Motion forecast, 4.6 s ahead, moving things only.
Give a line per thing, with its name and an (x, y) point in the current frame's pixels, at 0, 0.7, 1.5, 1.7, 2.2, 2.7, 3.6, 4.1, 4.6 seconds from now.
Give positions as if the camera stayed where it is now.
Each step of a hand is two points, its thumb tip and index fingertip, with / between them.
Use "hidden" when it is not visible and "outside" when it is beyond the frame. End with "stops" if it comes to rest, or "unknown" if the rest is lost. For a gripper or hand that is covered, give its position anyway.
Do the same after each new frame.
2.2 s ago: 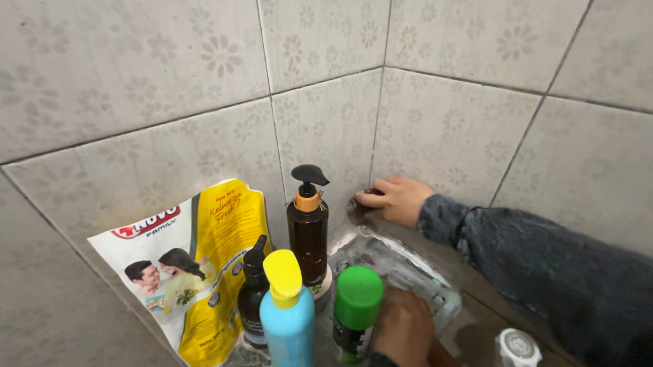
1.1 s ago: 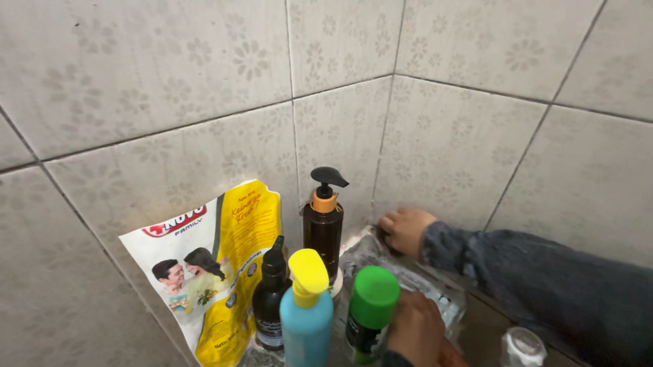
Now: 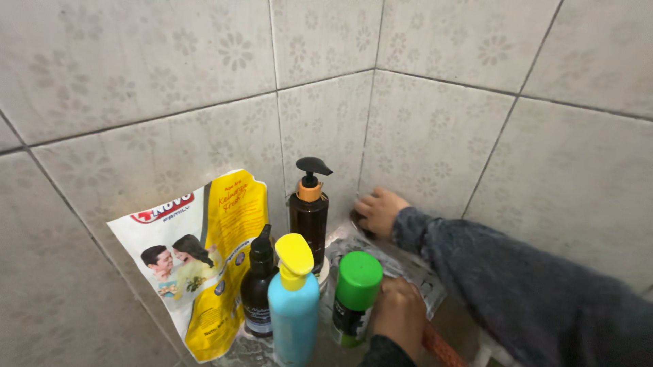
dark brown scrub pad: (361, 221) (393, 237) (382, 251) stops
handheld shower head with brown handle: (423, 332) (426, 330) (432, 331) (437, 327) (454, 325) (492, 330) (585, 341) (596, 334) (580, 336)
left hand: (408, 305)/(398, 294) (410, 304)/(401, 296) (422, 300)/(417, 294) (432, 295)/(429, 294) (448, 296)/(450, 293) (485, 298)/(484, 300) (416, 257)/(421, 255) (423, 255)/(429, 246) (409, 237)/(411, 245)
right hand: (375, 228)/(370, 226) (409, 258)/(392, 239) outside/(531, 365) outside outside/(531, 361) outside/(548, 346) outside/(568, 359) outside/(574, 351) outside/(562, 354)

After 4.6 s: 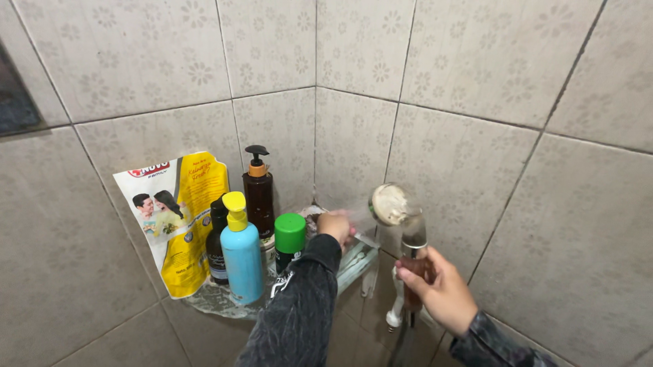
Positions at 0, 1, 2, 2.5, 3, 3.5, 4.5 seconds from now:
handheld shower head with brown handle: (413, 246) (413, 256) (424, 262) (421, 279) (427, 273) (422, 268) (405, 271)
left hand: (344, 211)/(348, 219) (344, 219)/(346, 218) (346, 212)/(348, 224) (350, 231)/(346, 237) (346, 225)/(353, 239) (344, 223)/(345, 209) (370, 243)/(381, 256)
right hand: (405, 274)/(405, 260) (398, 284)/(400, 261) (410, 291)/(409, 275) (408, 308)/(407, 283) (411, 300)/(412, 282) (404, 291)/(406, 270) (385, 297)/(392, 274)

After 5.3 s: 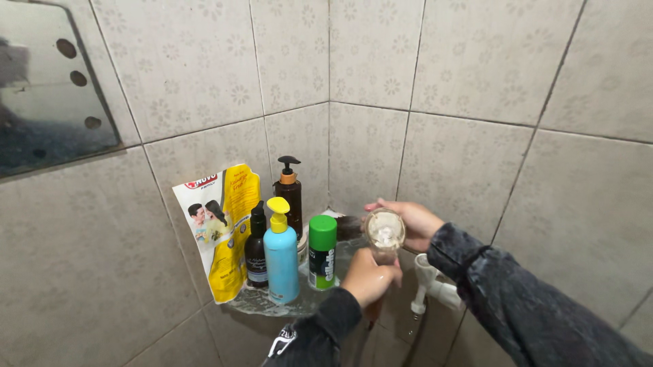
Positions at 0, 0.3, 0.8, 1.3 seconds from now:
handheld shower head with brown handle: (382, 265) (383, 263) (388, 247) (411, 248)
left hand: (396, 276)/(394, 272) (394, 277)/(395, 272) (402, 256)/(402, 251) (413, 260)/(402, 241)
right hand: (382, 202)/(369, 210) (382, 204)/(377, 212) (392, 219)/(376, 218) (403, 274)/(399, 254)

